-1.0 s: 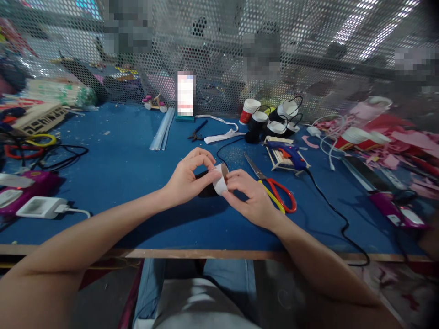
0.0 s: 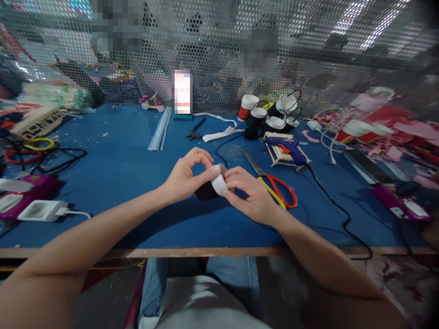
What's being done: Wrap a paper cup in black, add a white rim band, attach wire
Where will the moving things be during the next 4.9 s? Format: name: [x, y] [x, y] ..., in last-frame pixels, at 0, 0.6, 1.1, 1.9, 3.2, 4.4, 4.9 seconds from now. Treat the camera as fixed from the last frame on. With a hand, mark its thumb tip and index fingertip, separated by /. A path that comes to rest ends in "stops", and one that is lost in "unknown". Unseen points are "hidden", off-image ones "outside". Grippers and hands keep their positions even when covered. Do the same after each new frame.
black paper cup with white rim band: [211, 184] [210, 194] [209, 186] [213, 180] [211, 188] [212, 176] [214, 178]
left hand: [219, 171]/[211, 173] [220, 174]/[222, 187] [215, 164]/[220, 177] [222, 177]/[222, 169] [215, 164]/[222, 176] [225, 187]/[222, 162] [226, 193]/[223, 164]

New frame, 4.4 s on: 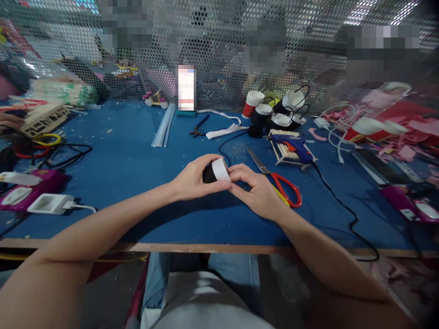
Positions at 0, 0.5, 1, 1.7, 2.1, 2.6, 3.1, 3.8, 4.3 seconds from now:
black paper cup with white rim band: [215, 173] [217, 175] [235, 156] [224, 160] [223, 165] [220, 161] [218, 169] [216, 163] [212, 156]
blue hot glue gun: [296, 146] [296, 146] [296, 146] [296, 146] [296, 146] [296, 146] [298, 143] [293, 131] [276, 166]
left hand: [228, 185]/[226, 159] [229, 191]/[227, 161] [228, 191]/[225, 156] [202, 143]/[211, 142] [232, 185]/[228, 146] [226, 177]/[227, 144] [223, 181]/[225, 152] [221, 176]/[222, 151] [216, 168]/[216, 144]
right hand: [228, 185]/[226, 186] [228, 183]/[230, 188] [254, 153]/[245, 153] [242, 169]/[240, 169] [236, 173]/[233, 175] [263, 154]/[256, 154] [298, 148]/[300, 148] [284, 150]/[286, 151] [260, 179]/[259, 176]

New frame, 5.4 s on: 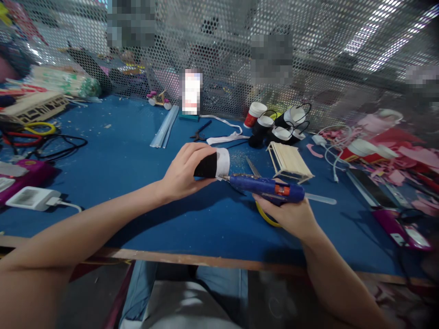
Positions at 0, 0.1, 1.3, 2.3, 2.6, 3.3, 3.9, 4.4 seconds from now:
blue hot glue gun: [269, 188] [268, 188] [276, 188] [275, 190] [274, 190] [274, 192] [279, 191] [286, 189]
left hand: [216, 178]/[219, 152] [216, 178]/[218, 152] [214, 176]/[216, 148] [220, 185]/[220, 153] stops
right hand: [254, 196]/[258, 194] [254, 196]/[258, 193] [264, 198]/[259, 195] [260, 197]/[263, 190] [258, 198]/[262, 193] [258, 198]/[262, 195] [262, 196]/[265, 193] [265, 195]/[269, 190]

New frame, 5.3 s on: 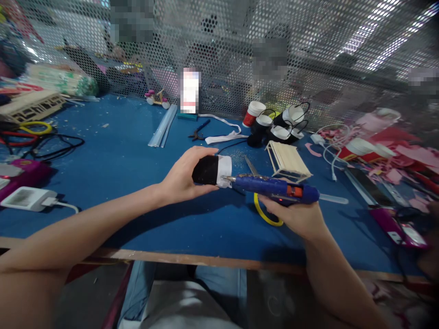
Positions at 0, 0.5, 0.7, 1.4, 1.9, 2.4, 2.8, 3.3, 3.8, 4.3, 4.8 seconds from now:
black paper cup with white rim band: [213, 171] [213, 171] [213, 171] [211, 172] [211, 172] [211, 176] [213, 178] stops
blue hot glue gun: [277, 190] [272, 191] [274, 190] [283, 189] [284, 187] [276, 187] [275, 186] [272, 185] [283, 166] [307, 147] [293, 153]
left hand: [218, 188]/[219, 153] [219, 189]/[220, 154] [219, 189]/[220, 153] [217, 190]/[219, 152] [218, 191]/[218, 150] [219, 191]/[216, 154] [220, 195]/[218, 155] [220, 198]/[220, 156] [222, 200]/[222, 159] [220, 196]/[220, 160] [221, 194]/[218, 158]
right hand: [258, 196]/[264, 194] [255, 199]/[258, 194] [257, 198]/[260, 195] [263, 196]/[268, 193] [263, 196]/[269, 197] [258, 197]/[259, 195] [256, 197]/[257, 194] [255, 197]/[255, 198] [267, 178]/[265, 181] [296, 151]/[300, 163] [284, 156]/[290, 158]

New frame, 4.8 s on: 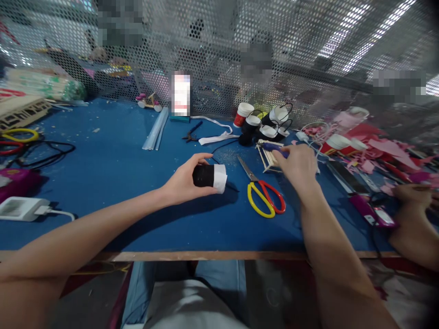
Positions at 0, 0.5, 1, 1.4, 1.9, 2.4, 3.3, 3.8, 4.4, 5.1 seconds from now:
black paper cup with white rim band: [210, 177] [212, 178] [220, 183] [222, 180] [223, 178] [222, 179] [217, 188] [221, 188] [222, 180] [224, 184]
left hand: [216, 191]/[213, 157] [217, 195]/[217, 164] [219, 202]/[224, 176] [219, 190]/[219, 186] [218, 188]/[217, 187] [217, 187]/[216, 189] [216, 184]/[217, 171] [213, 175]/[211, 169] [220, 191]/[214, 173] [219, 202]/[217, 174]
right hand: [272, 152]/[278, 154] [231, 176]/[221, 179] [228, 178]/[229, 184] [227, 177]/[228, 185] [227, 178]/[227, 186] [226, 179]/[227, 186] [223, 183]/[227, 192] [229, 177]/[230, 185] [229, 184]/[230, 189] [218, 198]/[226, 195]

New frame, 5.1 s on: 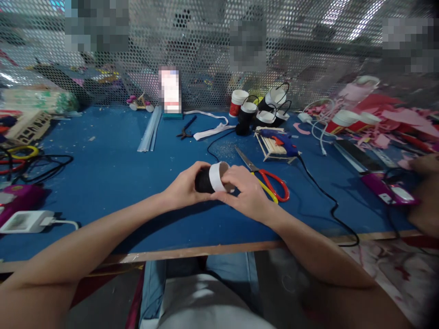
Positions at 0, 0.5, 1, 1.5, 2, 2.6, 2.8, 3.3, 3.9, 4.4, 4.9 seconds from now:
black paper cup with white rim band: [211, 179] [210, 172] [213, 178] [212, 175] [220, 186] [218, 188] [202, 160] [196, 145] stops
left hand: [216, 198]/[212, 169] [216, 193]/[208, 159] [220, 196]/[212, 165] [218, 196]/[211, 162] [216, 201]/[219, 164] [213, 207]/[217, 173] [201, 178]/[200, 149] [193, 162]/[190, 143] [203, 115]/[203, 110] unknown
right hand: [213, 193]/[221, 189] [240, 171]/[232, 169] [212, 191]/[217, 173] [224, 179]/[225, 169] [226, 173]/[222, 176] [233, 167]/[226, 166] [247, 157]/[240, 161] [241, 164]/[238, 164] stops

